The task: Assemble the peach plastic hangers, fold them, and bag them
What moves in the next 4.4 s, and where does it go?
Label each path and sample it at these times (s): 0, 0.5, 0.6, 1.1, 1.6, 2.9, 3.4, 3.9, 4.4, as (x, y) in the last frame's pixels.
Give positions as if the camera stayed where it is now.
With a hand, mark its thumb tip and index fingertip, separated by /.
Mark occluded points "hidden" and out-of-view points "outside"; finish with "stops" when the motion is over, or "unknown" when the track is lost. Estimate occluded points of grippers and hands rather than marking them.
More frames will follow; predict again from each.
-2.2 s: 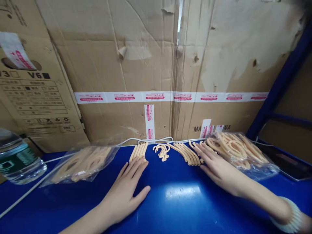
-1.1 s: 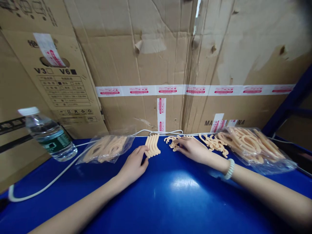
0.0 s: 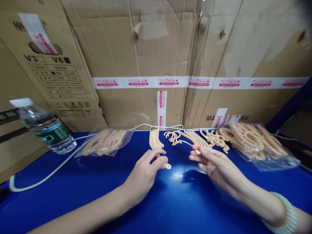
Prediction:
peach plastic hanger arm: (159, 157) (166, 163) (166, 164) (163, 168) (162, 171) (156, 158) (155, 158) (154, 160) (154, 164)
peach plastic hanger hook: (197, 151) (196, 155) (196, 157) (187, 156) (187, 158) (172, 154) (170, 154) (171, 160) (167, 166)
peach plastic hanger arm: (188, 143) (188, 143) (188, 143) (188, 143) (188, 143) (188, 143) (192, 139) (200, 145) (198, 146)
left hand: (159, 161)/(168, 165) (173, 170)/(163, 155) (174, 170)/(163, 147) (175, 173)/(167, 175) (176, 175)/(169, 180) (176, 173)/(165, 163) (176, 172)/(165, 160) (174, 175)/(171, 173) (177, 178)/(176, 173)
right hand: (198, 146)/(191, 146) (187, 167)/(187, 165) (187, 168)/(186, 167) (183, 169)/(183, 171) (182, 171)/(183, 172) (196, 148)/(192, 144) (195, 148)/(192, 151) (217, 139)/(209, 142) (191, 162)/(189, 157)

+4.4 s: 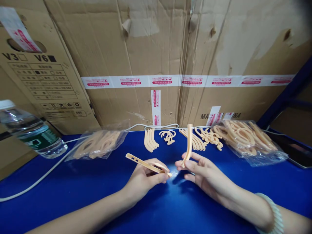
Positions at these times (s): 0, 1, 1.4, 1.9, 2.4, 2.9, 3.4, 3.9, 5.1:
peach plastic hanger arm: (147, 165) (150, 168) (145, 160) (155, 167) (160, 167) (158, 159) stops
peach plastic hanger hook: (161, 167) (165, 168) (164, 156) (178, 153) (175, 150) (174, 146) (174, 146) (174, 145) (175, 150)
peach plastic hanger arm: (189, 146) (192, 175) (190, 166) (194, 170) (192, 165) (191, 160) (192, 158) (192, 157) (194, 161)
left hand: (170, 178)/(169, 174) (171, 183)/(170, 181) (167, 174)/(163, 172) (145, 147)/(144, 152) (152, 166)/(158, 168) (150, 161)/(157, 158) (147, 157)/(149, 160) (146, 157)/(149, 157) (145, 157)/(149, 156)
right hand: (184, 162)/(183, 156) (174, 186)/(178, 184) (183, 175)/(185, 171) (206, 166)/(204, 168) (205, 162)/(204, 165) (204, 159)/(203, 160) (207, 157)/(207, 159) (207, 158)/(204, 155) (210, 144)/(215, 150)

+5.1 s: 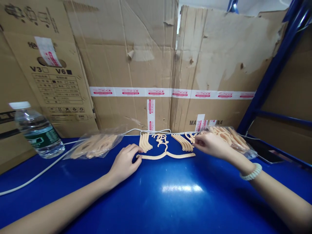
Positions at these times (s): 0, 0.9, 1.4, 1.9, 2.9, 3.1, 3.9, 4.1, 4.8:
peach plastic hanger arm: (140, 143) (140, 143) (140, 143) (142, 142) (154, 152) (156, 157) (147, 165) (150, 169) (151, 170)
peach plastic hanger hook: hidden hidden (158, 137) (158, 134) (174, 146) (172, 146) (173, 153) (172, 155) (175, 157)
left hand: (140, 154)/(143, 154) (138, 147)/(144, 149) (141, 149)/(146, 151) (143, 149)/(146, 152) (161, 164)/(162, 166) (163, 165)/(154, 161) (164, 169)/(160, 169) (164, 171)/(160, 173) (164, 176)/(158, 178)
right hand: (195, 143)/(199, 147) (186, 143)/(188, 146) (155, 141)/(154, 138) (155, 131)/(154, 129) (173, 154)/(175, 153) (171, 157)/(176, 152) (169, 163)/(167, 165) (168, 165)/(170, 166) (166, 170)/(171, 169)

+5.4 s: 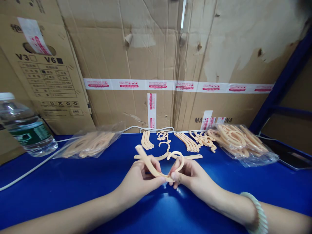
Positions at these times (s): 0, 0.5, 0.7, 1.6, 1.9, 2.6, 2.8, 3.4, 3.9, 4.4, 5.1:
peach plastic hanger arm: (151, 166) (155, 165) (153, 161) (152, 160) (151, 160) (151, 159) (151, 159) (150, 158) (152, 161) (153, 163) (149, 158)
peach plastic hanger hook: (179, 161) (172, 160) (168, 159) (165, 156) (165, 156) (164, 156) (164, 156) (163, 155) (163, 162) (164, 164) (171, 156)
peach plastic hanger arm: (185, 140) (185, 140) (185, 140) (185, 141) (186, 141) (171, 158) (171, 159) (181, 144) (178, 156) (180, 160) (187, 160)
left hand: (167, 179)/(158, 174) (170, 185)/(161, 171) (170, 180)/(158, 169) (169, 177)/(158, 167) (168, 177)/(158, 167) (168, 177)/(158, 167) (167, 177)/(158, 166) (167, 176)/(158, 166) (168, 178)/(160, 167) (168, 181)/(163, 171) (166, 177)/(157, 168)
right hand: (166, 177)/(173, 176) (165, 177)/(168, 176) (186, 137)/(182, 147) (186, 149)/(184, 151) (191, 132)/(187, 134) (181, 155)/(179, 155) (173, 169)/(178, 166) (176, 152)/(179, 158) (170, 174)/(169, 164) (169, 180)/(171, 172) (167, 183)/(174, 173)

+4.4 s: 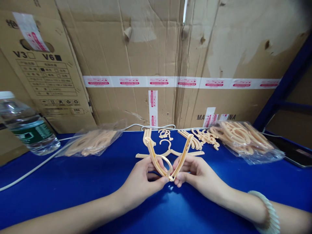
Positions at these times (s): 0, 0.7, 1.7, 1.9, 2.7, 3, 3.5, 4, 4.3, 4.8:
peach plastic hanger hook: (167, 162) (174, 154) (170, 145) stops
peach plastic hanger arm: (183, 158) (190, 158) (187, 161) (187, 161) stops
left hand: (171, 179)/(166, 169) (169, 175)/(160, 166) (157, 168)/(161, 168) (165, 184)/(168, 180) (168, 184)/(167, 158) (168, 184)/(167, 160) (166, 188)/(175, 185) (170, 198)/(176, 194) (169, 193)/(173, 196) (173, 193)/(172, 195)
right hand: (172, 178)/(174, 170) (170, 181)/(178, 171) (197, 163)/(198, 164) (197, 160)/(197, 162) (191, 158)/(190, 158) (193, 157)/(192, 157) (179, 199)/(175, 205) (175, 202)/(169, 204) (179, 194)/(165, 203) (177, 194)/(166, 203)

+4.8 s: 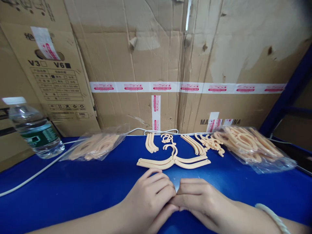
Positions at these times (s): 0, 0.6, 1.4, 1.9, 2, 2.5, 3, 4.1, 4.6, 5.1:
peach plastic hanger arm: (147, 143) (147, 143) (147, 143) (147, 143) (147, 143) (147, 143) (147, 143) (140, 145) (163, 158) (155, 167)
peach plastic hanger hook: hidden hidden hidden hidden hidden hidden hidden (176, 134) (175, 158) (174, 156)
left hand: (177, 203)/(176, 205) (179, 203)/(175, 204) (176, 200)/(176, 202) (177, 201)/(176, 203) (177, 201)/(176, 204) (176, 200)/(177, 202) (151, 149)/(157, 150) (145, 147)/(147, 151) (165, 170)/(170, 176) (168, 177)/(164, 156)
right hand: (181, 204)/(170, 213) (181, 206)/(171, 214) (184, 207)/(172, 211) (182, 208)/(173, 214) (182, 208)/(173, 214) (182, 209)/(175, 212) (173, 150)/(172, 153) (179, 136)/(178, 136) (178, 172)/(175, 166) (179, 169)/(178, 167)

